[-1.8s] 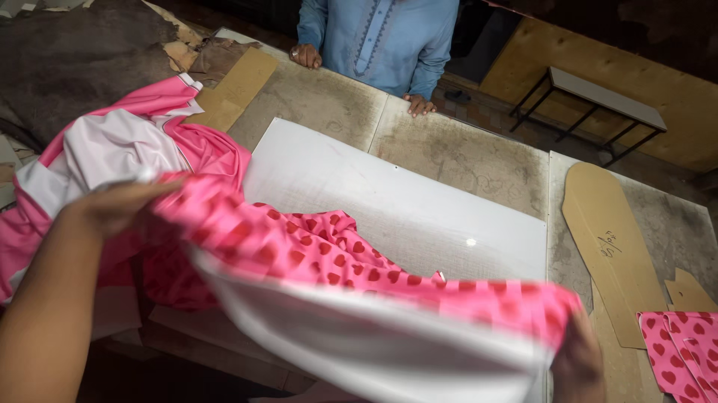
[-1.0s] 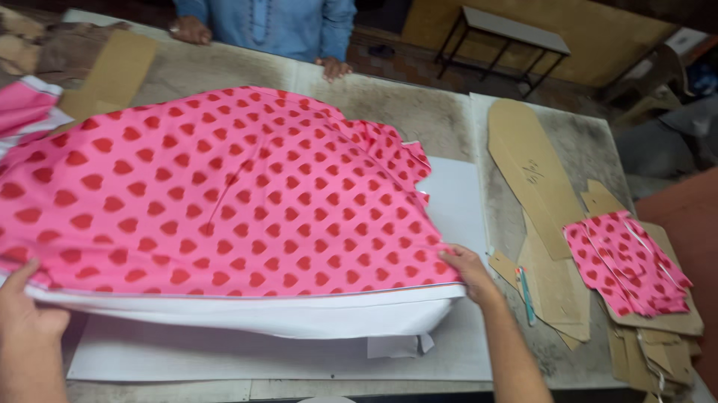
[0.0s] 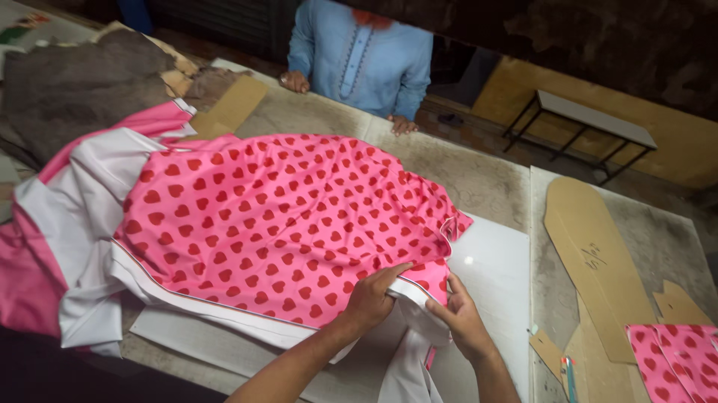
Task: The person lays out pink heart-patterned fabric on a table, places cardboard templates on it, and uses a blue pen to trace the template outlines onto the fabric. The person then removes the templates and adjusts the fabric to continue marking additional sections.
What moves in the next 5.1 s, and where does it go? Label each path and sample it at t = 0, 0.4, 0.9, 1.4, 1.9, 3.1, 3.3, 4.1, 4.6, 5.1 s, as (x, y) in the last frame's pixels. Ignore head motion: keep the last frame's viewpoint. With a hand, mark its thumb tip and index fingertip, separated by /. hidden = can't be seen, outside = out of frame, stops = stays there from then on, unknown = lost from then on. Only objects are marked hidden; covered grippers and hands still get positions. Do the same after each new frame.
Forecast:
large pink heart-patterned fabric: (275, 218) (251, 196) (246, 191) (284, 212) (295, 218) (287, 216) (285, 214) (290, 215) (309, 218) (330, 213)
blue pen-like cutter: (570, 381) (570, 381) (570, 381) (570, 381) (590, 381) (443, 322) (452, 330) (397, 316) outside outside
white fabric strip with pink edge: hidden hidden hidden (473, 330) (493, 345) (493, 345) (493, 345) (492, 344) (482, 345) (356, 370)
left hand: (399, 288)/(411, 260) (374, 186)/(384, 169) (271, 83)/(282, 73) (338, 315)/(358, 300) (348, 349)/(360, 315) (393, 331)/(401, 300) (359, 353)/(378, 321) (398, 326)/(414, 329) (413, 328)/(411, 312) (335, 311)/(331, 314)
right hand: (426, 303)/(432, 270) (395, 308)/(399, 298) (400, 307)/(389, 283) (572, 341)/(585, 316) outside (443, 338)/(435, 332) (458, 338)/(451, 333) (394, 343)/(395, 326) outside outside

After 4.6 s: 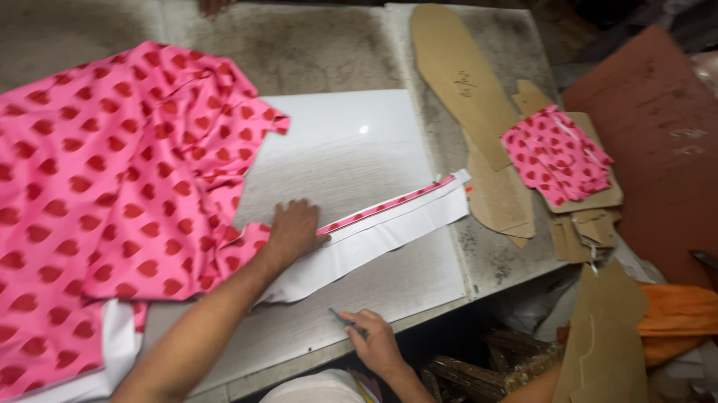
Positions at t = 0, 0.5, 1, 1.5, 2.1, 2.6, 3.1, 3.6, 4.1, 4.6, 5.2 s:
large pink heart-patterned fabric: (112, 185) (133, 181) (133, 181) (133, 181) outside (61, 244) (124, 236) (123, 246) (184, 285) (129, 138) (168, 209)
blue pen-like cutter: (348, 322) (458, 242) (442, 228) stops
white fabric strip with pink edge: (387, 224) (278, 344) hidden hidden hidden hidden hidden hidden hidden hidden hidden
left hand: (319, 239)/(311, 224) (224, 286)/(222, 288) (140, 335)/(133, 338) (140, 352)/(127, 343) (57, 351)/(26, 346) (24, 375)/(30, 344) (36, 394)/(14, 367) outside outside outside outside
right hand: (353, 325)/(348, 307) (454, 247)/(456, 234) (405, 213)/(422, 200) (266, 239)/(277, 217) (223, 259)/(230, 245) (431, 196)/(429, 177) (396, 244)/(397, 231) (391, 236)/(386, 237) (448, 187)/(435, 185) (498, 85)/(475, 65) (406, 229)/(409, 224)

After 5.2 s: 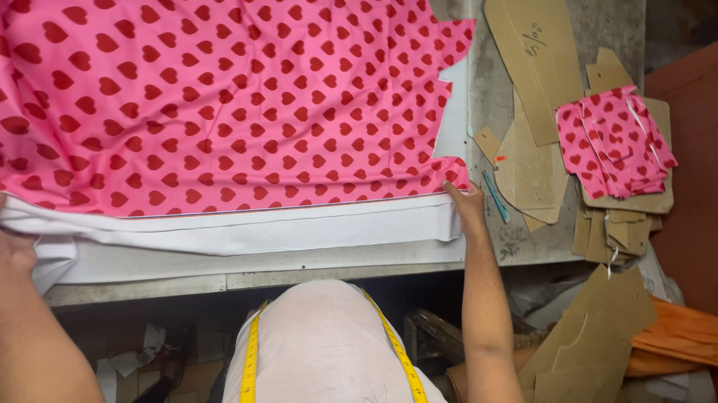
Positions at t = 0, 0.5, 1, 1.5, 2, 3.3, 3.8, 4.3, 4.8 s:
large pink heart-patterned fabric: (219, 106) (242, 130) (247, 138) (246, 137) (260, 135) (273, 131) (206, 132) (196, 130) (192, 140)
left hand: outside/(8, 180) (69, 229)/(63, 222) (320, 229)/(316, 229) (321, 206)/(318, 204) (369, 214)/(379, 204) (416, 215)/(421, 205) (304, 201)/(304, 172) (309, 198)/(307, 169) (317, 207)/(325, 189)
right hand: (444, 185)/(448, 180) (443, 224)/(455, 211) (405, 235)/(411, 215) (408, 212)/(408, 207) (444, 227)/(465, 219) (415, 215)/(421, 203) (320, 227)/(321, 210) (438, 217)/(439, 209) (372, 166)/(378, 157)

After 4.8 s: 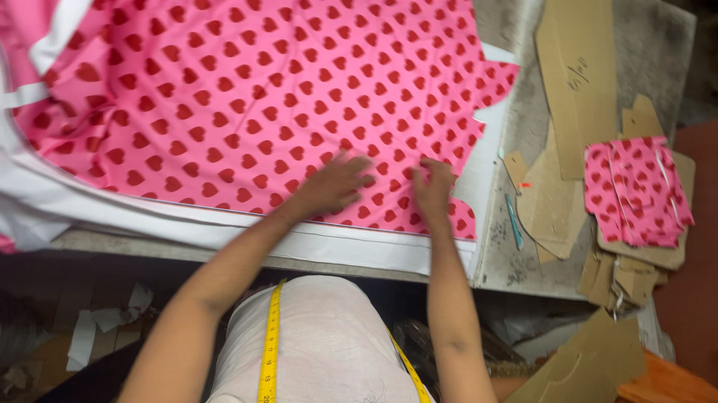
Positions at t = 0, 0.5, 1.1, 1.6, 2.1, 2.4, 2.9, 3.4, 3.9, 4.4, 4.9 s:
large pink heart-patterned fabric: (258, 106) (257, 110) (265, 104) (258, 102) (259, 98) (261, 97) (256, 98) (257, 101) (255, 99) (267, 95) (265, 121)
left hand: (355, 197)/(367, 182) (182, 123)/(184, 112) (224, 183)/(218, 175) (228, 202)/(226, 193) (246, 178)/(243, 170) (252, 169)/(249, 162) (242, 187)/(242, 157) (233, 180)/(235, 170) (247, 202)/(246, 195) (269, 153)/(266, 153) (247, 230)/(239, 223)
right hand: (416, 169)/(424, 161) (309, 176)/(327, 142) (288, 201)/(291, 197) (295, 192)/(297, 192) (295, 188)/(297, 190) (297, 188)/(299, 191) (298, 187)/(300, 189) (291, 189)/(293, 188) (292, 171)/(298, 169) (297, 173)/(305, 173) (300, 232)/(298, 217)

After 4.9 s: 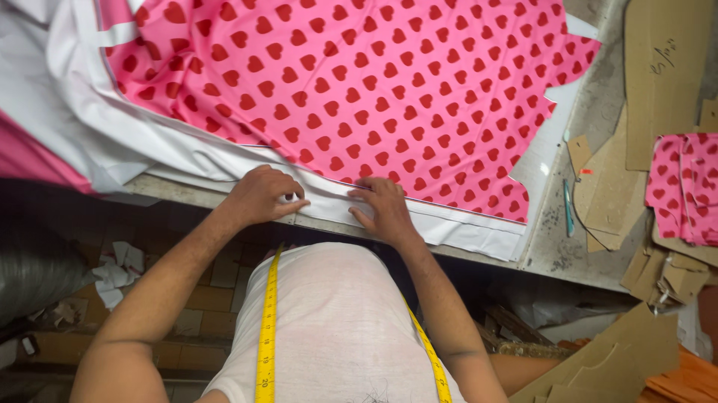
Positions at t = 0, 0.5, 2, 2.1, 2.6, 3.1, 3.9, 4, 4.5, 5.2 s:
large pink heart-patterned fabric: (331, 95) (314, 91) (326, 62) (324, 51) (328, 52) (332, 69) (386, 59) (378, 66) (330, 65) (330, 65)
cardboard sleeve template: (666, 62) (666, 62) (666, 62) (666, 62) (666, 62) (666, 62) (666, 62) (666, 62) (656, 69) (614, 44)
left hand: (305, 205)/(296, 198) (195, 141)/(191, 136) (346, 157)/(351, 152) (339, 152)/(342, 146) (353, 169)/(348, 129) (237, 102)/(183, 72) (352, 55)/(327, 8) (391, 98)/(376, 53) (408, 124)/(391, 81) (266, 104)/(254, 80)
right hand: (354, 212)/(354, 196) (471, 192)/(502, 174) (358, 173)/(358, 140) (370, 166)/(378, 128) (403, 167)/(423, 130) (403, 177)/(430, 146) (434, 187)/(455, 159) (499, 189)/(508, 174) (658, 168)/(637, 170) (554, 189)/(544, 187)

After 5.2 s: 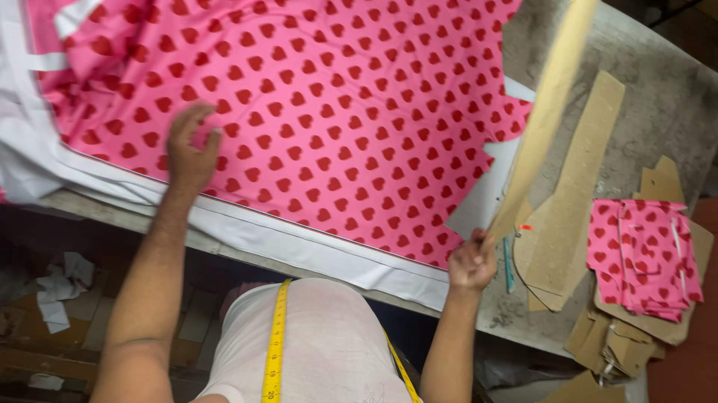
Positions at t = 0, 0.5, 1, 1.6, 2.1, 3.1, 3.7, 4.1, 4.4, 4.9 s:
large pink heart-patterned fabric: (286, 123) (286, 123) (286, 123) (286, 123) (286, 123) (270, 77) (284, 86) stops
cardboard sleeve template: (546, 112) (284, 164) (301, 154) (297, 163) (296, 163) (314, 174) (302, 162) stops
left hand: (220, 128)/(211, 104) (183, 131)/(178, 112) (180, 100)/(181, 76) (186, 119)/(183, 94) (188, 125)/(181, 98) (156, 110)/(144, 84) (183, 134)/(185, 121) (187, 146)/(188, 123) stops
right hand: (495, 238)/(486, 234) (401, 235)/(417, 223) (416, 233)/(425, 221) (412, 249)/(421, 241) (411, 248)/(421, 238) (410, 256)/(423, 245) (415, 249)/(423, 240) stops

